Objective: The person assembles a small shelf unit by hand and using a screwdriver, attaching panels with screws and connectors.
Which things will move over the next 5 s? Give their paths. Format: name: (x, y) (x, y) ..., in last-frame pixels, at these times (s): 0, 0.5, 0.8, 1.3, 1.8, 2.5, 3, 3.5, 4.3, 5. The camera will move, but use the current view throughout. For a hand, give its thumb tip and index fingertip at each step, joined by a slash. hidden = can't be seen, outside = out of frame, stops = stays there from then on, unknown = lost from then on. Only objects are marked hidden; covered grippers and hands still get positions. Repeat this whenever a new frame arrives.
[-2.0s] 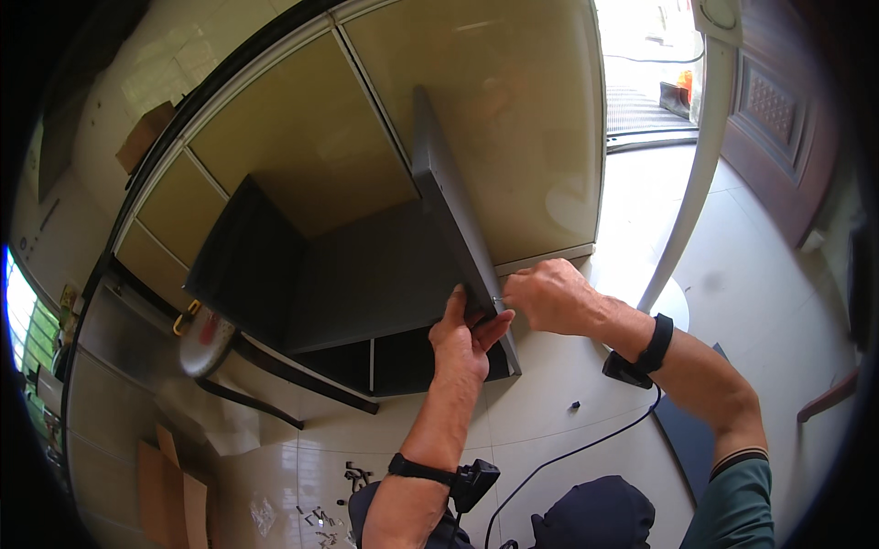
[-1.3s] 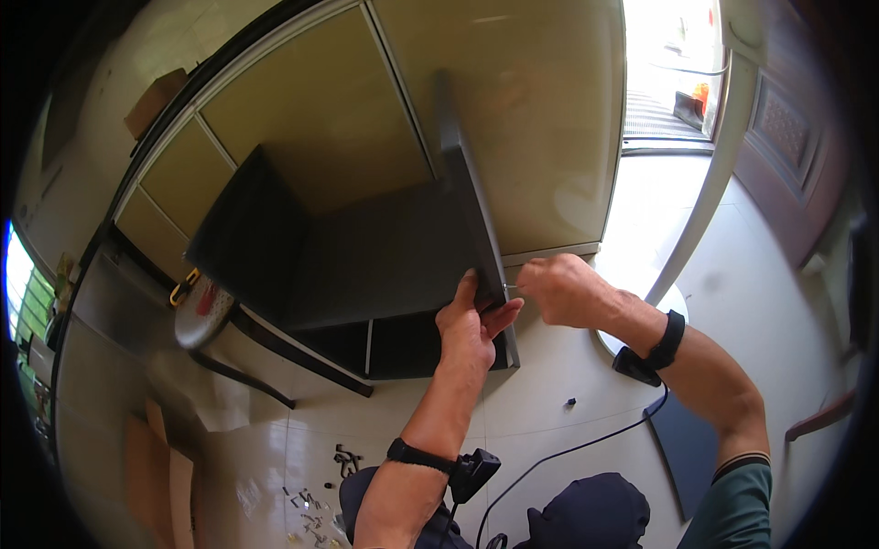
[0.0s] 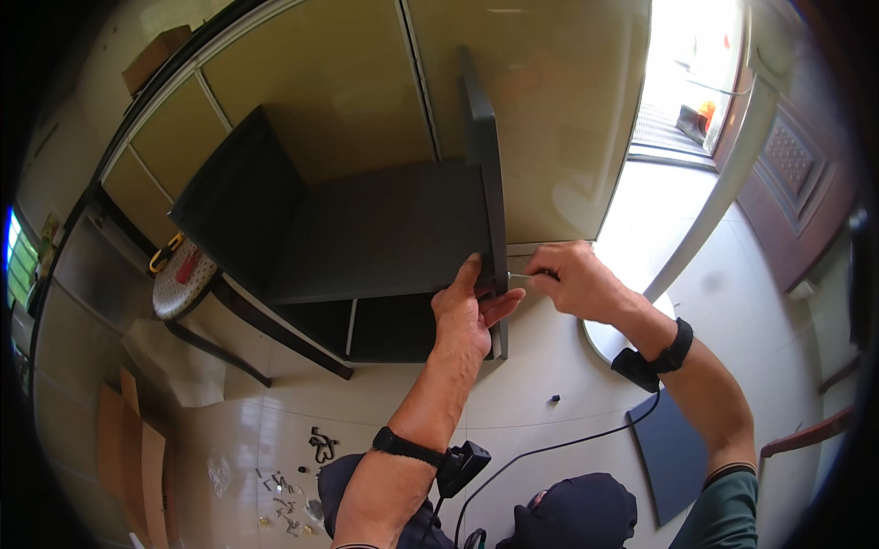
small black-handled screwdriver: (538, 274) (540, 280) (522, 275) (535, 261) (563, 278) (533, 283) (524, 282) stops
right hand: (538, 284)/(535, 275) (532, 279)/(533, 282) (530, 275)/(527, 271) (541, 279)/(536, 272) (564, 282)/(558, 273) (540, 288)/(536, 282) (538, 287)/(533, 280) (517, 272)/(521, 280) (518, 285)/(532, 289) (528, 287)/(533, 284)

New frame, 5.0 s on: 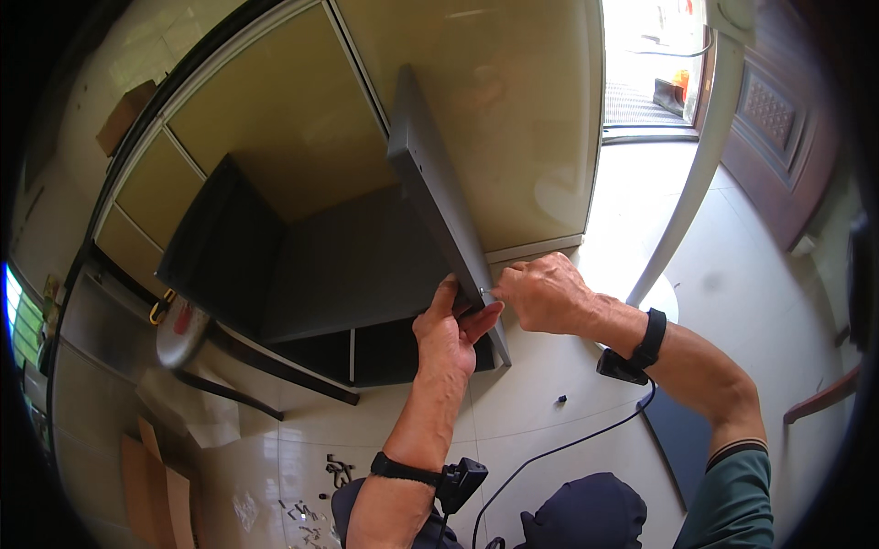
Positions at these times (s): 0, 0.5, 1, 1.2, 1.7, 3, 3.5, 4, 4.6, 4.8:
small black-handled screwdriver: (500, 291) (506, 290) (499, 290) (496, 289) (504, 290) (497, 283) (540, 320) (538, 476) (530, 452) (494, 458)
dark gray shelf side panel: (439, 195) (441, 191) (441, 192) (437, 195) (443, 190) (450, 191) (425, 197) (422, 208) (497, 254) (497, 254)
left hand: (451, 277)/(470, 283) (453, 275)/(469, 280) (451, 274)/(470, 282) (452, 278)/(470, 286) (451, 273)/(470, 281) (452, 270)/(468, 279) (442, 272)/(456, 281) (418, 272)/(436, 278) (265, 366)/(305, 362) (269, 447)/(286, 445)
right hand: (508, 295)/(513, 291) (496, 286)/(509, 294) (517, 294)/(515, 289) (515, 298)/(512, 295) (499, 287)/(506, 299) (492, 280)/(505, 289) (543, 326)/(553, 333) (535, 475)/(542, 477) (536, 456)/(532, 452) (502, 462)/(493, 457)

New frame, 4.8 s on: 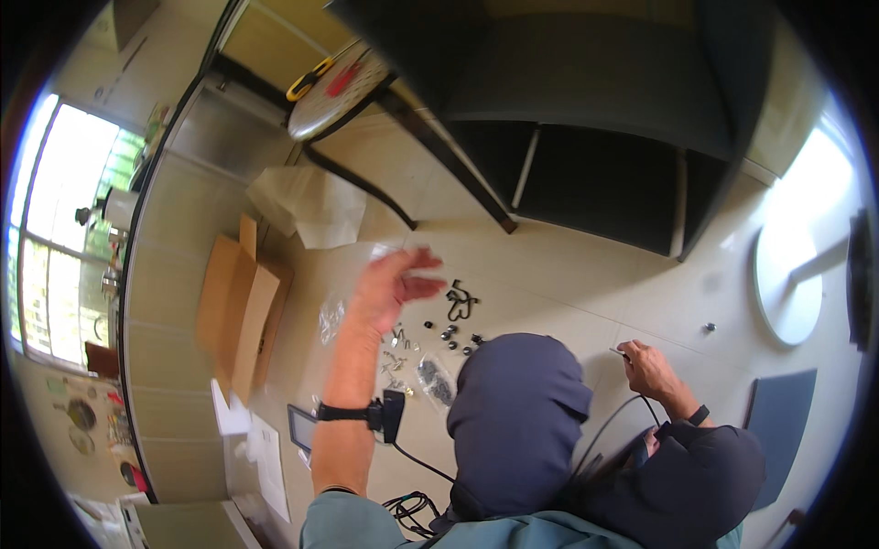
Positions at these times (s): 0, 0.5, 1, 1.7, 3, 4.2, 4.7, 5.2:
silver screw: hidden hidden hidden (387, 365) (386, 358) (706, 338) (705, 289) (681, 260)
left hand: (407, 247)/(427, 250) (486, 424)/(499, 412) (435, 352)/(434, 348) (382, 367)/(381, 364) (378, 352)/(379, 360) (710, 335)/(700, 328) (658, 269)/(655, 268) (632, 251)/(631, 251)
right hand: (628, 362)/(623, 353) (601, 384)/(598, 379) (603, 362)/(592, 375) (632, 360)/(625, 375) (620, 365)/(609, 379) (710, 343)/(700, 337) (714, 294)/(703, 298) (689, 263)/(683, 266)

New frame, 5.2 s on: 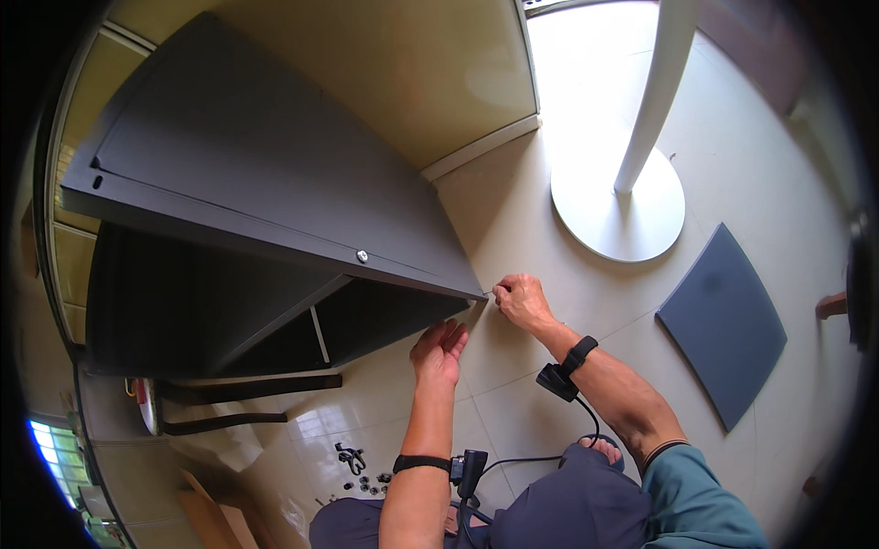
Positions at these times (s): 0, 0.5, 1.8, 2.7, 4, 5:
dark gray shelf side panel: (275, 165) (277, 180) (295, 203) (392, 178) (415, 148) (410, 158)
left hand: (439, 326)/(441, 322) (452, 303)/(447, 290) (471, 288)/(465, 284) (532, 285)/(473, 284) unknown
right hand: (498, 288)/(497, 293) (498, 291)/(498, 293) (496, 289)/(495, 299) (521, 289)/(523, 297) (516, 279)/(519, 288) (511, 275)/(516, 284)

